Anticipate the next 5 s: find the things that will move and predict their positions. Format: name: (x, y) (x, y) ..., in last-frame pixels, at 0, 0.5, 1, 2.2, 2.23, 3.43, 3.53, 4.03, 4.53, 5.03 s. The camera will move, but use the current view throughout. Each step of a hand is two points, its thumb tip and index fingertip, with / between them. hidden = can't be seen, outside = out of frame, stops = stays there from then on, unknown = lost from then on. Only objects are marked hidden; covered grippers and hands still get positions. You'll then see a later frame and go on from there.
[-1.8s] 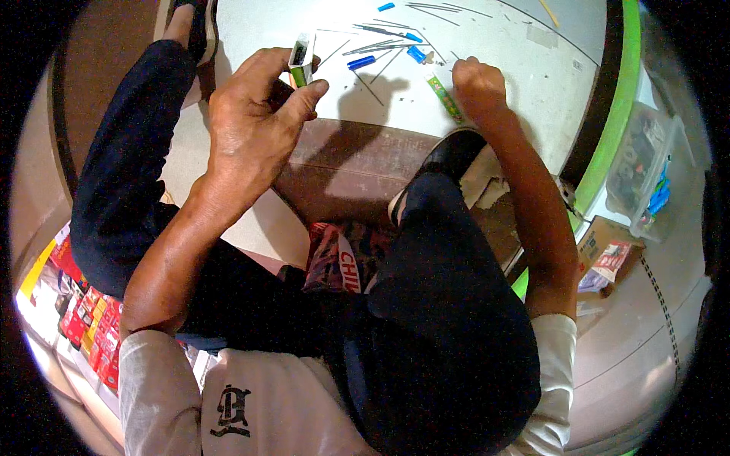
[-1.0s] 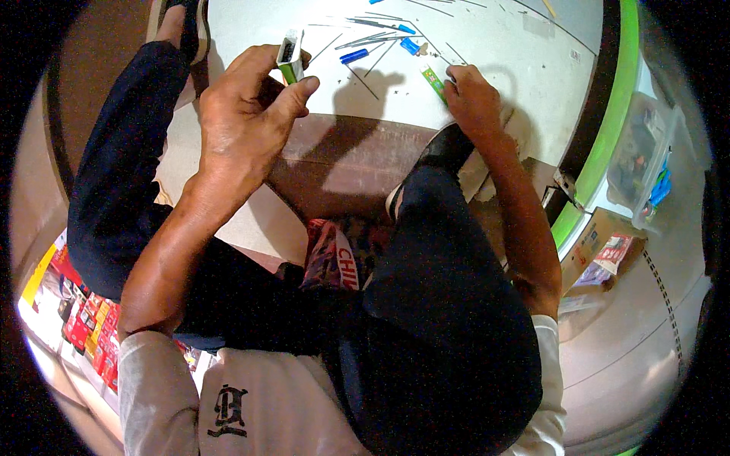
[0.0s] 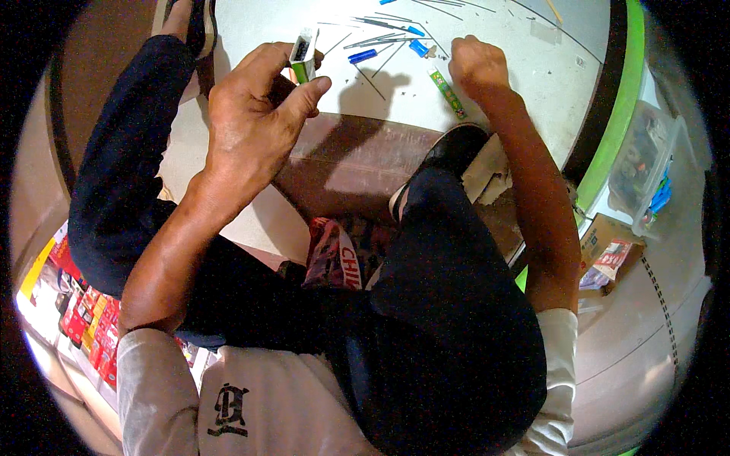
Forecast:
small open green carton of pencil leads: (302, 58) (299, 64) (303, 64) (308, 64) (308, 64) (318, 71) (326, 71) (338, 77) (344, 81) (325, 65)
thin dark pencil lead: hidden (467, 69) (464, 66) hidden hidden hidden (468, 63) (445, 88) (418, 84) (398, 78)
left hand: (322, 84)/(309, 68) (321, 86)/(314, 70) (327, 88)/(319, 70) (331, 91)/(322, 73) (330, 91)/(322, 72) (324, 95)/(322, 72) (327, 95)/(325, 69) (315, 101)/(327, 62) (309, 98)/(328, 63) (308, 83)/(313, 45)
right hand: (452, 55)/(458, 52) (496, 86)/(499, 85) (482, 80)/(485, 79) (458, 113)/(467, 112) (458, 113)/(468, 112) (468, 99)/(475, 98) (477, 89)/(480, 87) (498, 110)/(498, 87) (461, 97)/(450, 77) (447, 113)/(418, 75)

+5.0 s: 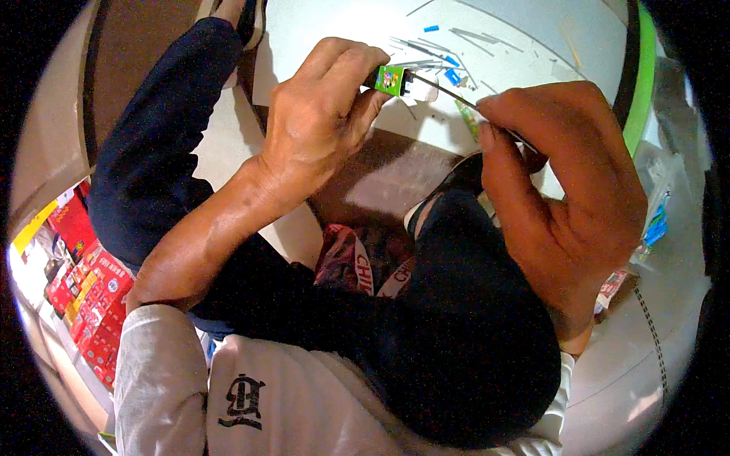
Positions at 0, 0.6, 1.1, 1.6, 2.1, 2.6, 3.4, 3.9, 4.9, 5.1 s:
small open green carton of pencil leads: (390, 80) (322, 52) (237, 46) (263, 75) outside outside (255, 8) (292, 9) (299, 25) (299, 27)
left hand: (370, 93)/(384, 60) (318, 69)/outside (253, 92)/outside (242, 83)/outside (263, 45)/outside (242, 43)/outside (260, 48)/outside (286, 64)/(272, 9) (306, 76)/(293, 19) (305, 84)/(295, 29)

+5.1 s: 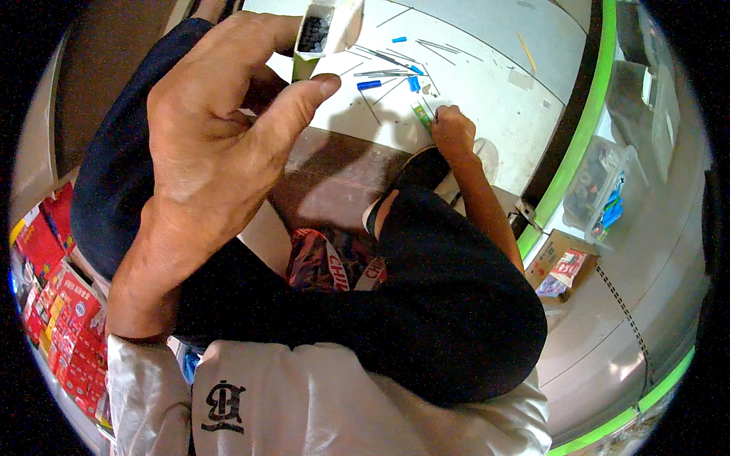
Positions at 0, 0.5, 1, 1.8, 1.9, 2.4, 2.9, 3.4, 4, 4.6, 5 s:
small open green carton of pencil leads: (311, 41) (315, 50) (325, 51) (327, 52) (328, 52) (326, 54) (370, 56) (438, 65) (402, 42) (417, 73) (398, 54)
flat green packet: (423, 117) (423, 117) (423, 117) (423, 117) (423, 117) (415, 125) (422, 133) stops
thin dark pencil lead: hidden hidden hidden (425, 118) (425, 118) (416, 119) (534, 82) hidden hidden hidden hidden
left hand: (312, 93)/(307, 42) (307, 95)/(303, 44) (310, 97)/(308, 48) (319, 100)/(313, 54) (319, 98)/(313, 51) (314, 96)/(313, 46) (356, 92)/(351, 44) (395, 110)/(414, 47) (369, 110)/(341, 1) (360, 90)/(372, 14) (365, 92)/(363, 26)
right hand: (434, 120)/(439, 120) (437, 119)/(443, 119) (435, 123)/(440, 125) (432, 132)/(437, 129) (431, 132)/(437, 128) (425, 128)/(428, 125) (533, 83)/(536, 76) unknown

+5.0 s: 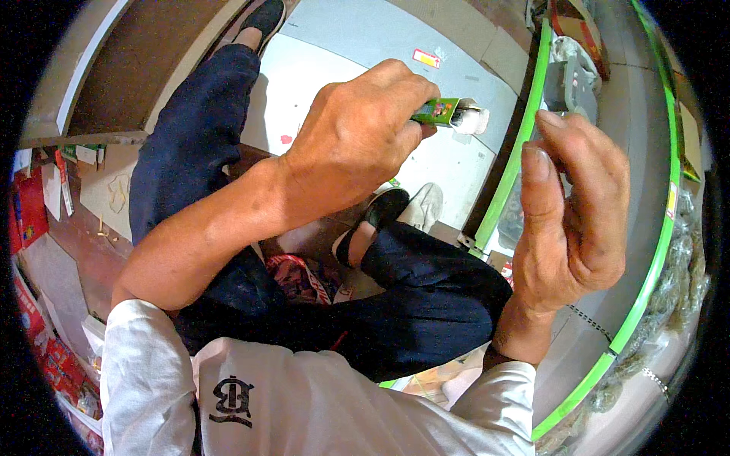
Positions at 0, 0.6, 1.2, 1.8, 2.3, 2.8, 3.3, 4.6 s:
small open green carton of pencil leads: (438, 112) (436, 109) (417, 79) (319, 35) (326, 60) (337, 71) (328, 76) (405, 97)
thin dark pencil lead: (394, 135) (394, 135) (394, 135) (394, 135) (394, 135) (395, 135) (392, 136) (547, 98)
left hand: (422, 122)/(430, 100) (419, 120)/(423, 100) (411, 110)/(404, 86) (333, 49)/(328, 30) (339, 82)/(335, 60) (347, 96)/(345, 77) (347, 102)/(342, 83) (398, 113)/(400, 88)
right hand: (515, 152)/(526, 118) (480, 138)/(492, 101) (524, 111)/(531, 93) (407, 150)/(409, 147) (394, 142)/(398, 141) (401, 143)/(403, 143) (395, 149)/(396, 149) (542, 98)/(534, 82)

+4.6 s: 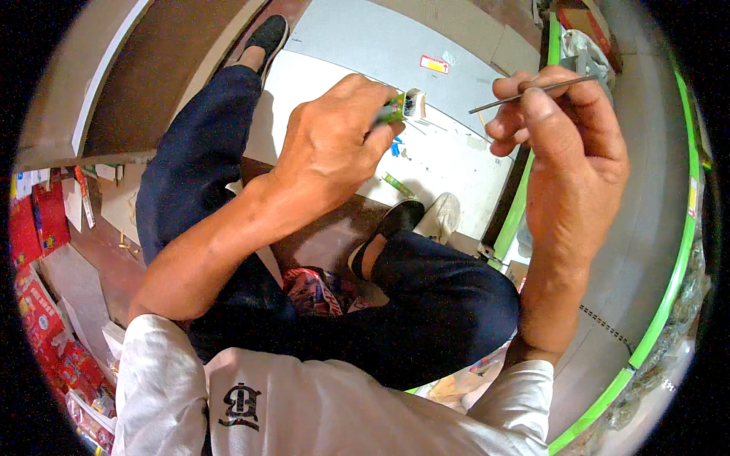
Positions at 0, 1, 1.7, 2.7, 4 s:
thin dark pencil lead: (533, 91) (460, 94) (461, 105) (450, 108) (466, 109)
left hand: (390, 125)/(389, 99) (397, 127)/(391, 112) (395, 127)/(396, 110) (392, 122)/(393, 103) (395, 135)/(396, 116)
right hand: (531, 93)/(521, 76) (458, 109)/(463, 87) (460, 116)/(460, 97) (450, 117)/(451, 98) (458, 118)/(459, 97)

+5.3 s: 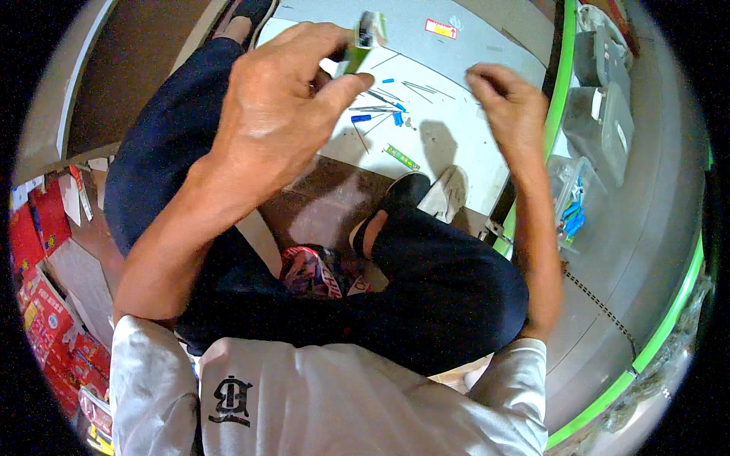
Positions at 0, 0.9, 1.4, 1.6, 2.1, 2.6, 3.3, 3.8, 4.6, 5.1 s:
small open green carton of pencil leads: (360, 46) (307, 55) (314, 58) (312, 58) (317, 55) (320, 55) (339, 55) (404, 70) (446, 88) (442, 94)
small bunch of dark pencil leads: (384, 97) (384, 97) (384, 97) (384, 97) (375, 76) (382, 80) (404, 94) (573, 124) (635, 122) (613, 118)
left hand: (354, 82)/(348, 52) (313, 90)/(309, 57) (315, 95)/(312, 64) (319, 95)/(315, 67) (320, 91)/(313, 67) (332, 77)/(326, 50) (331, 88)/(334, 57) (399, 103)/(390, 69) (427, 115)/(419, 94) (433, 121)/(429, 96)
right hand: (473, 78)/(473, 72) (408, 119)/(410, 119) (414, 121)/(416, 120) (407, 108)/(408, 107) (397, 96)/(398, 94) (401, 102)/(403, 102) (409, 117)/(409, 121) (526, 98)/(521, 98) (604, 100)/(609, 104) (563, 98)/(575, 111)

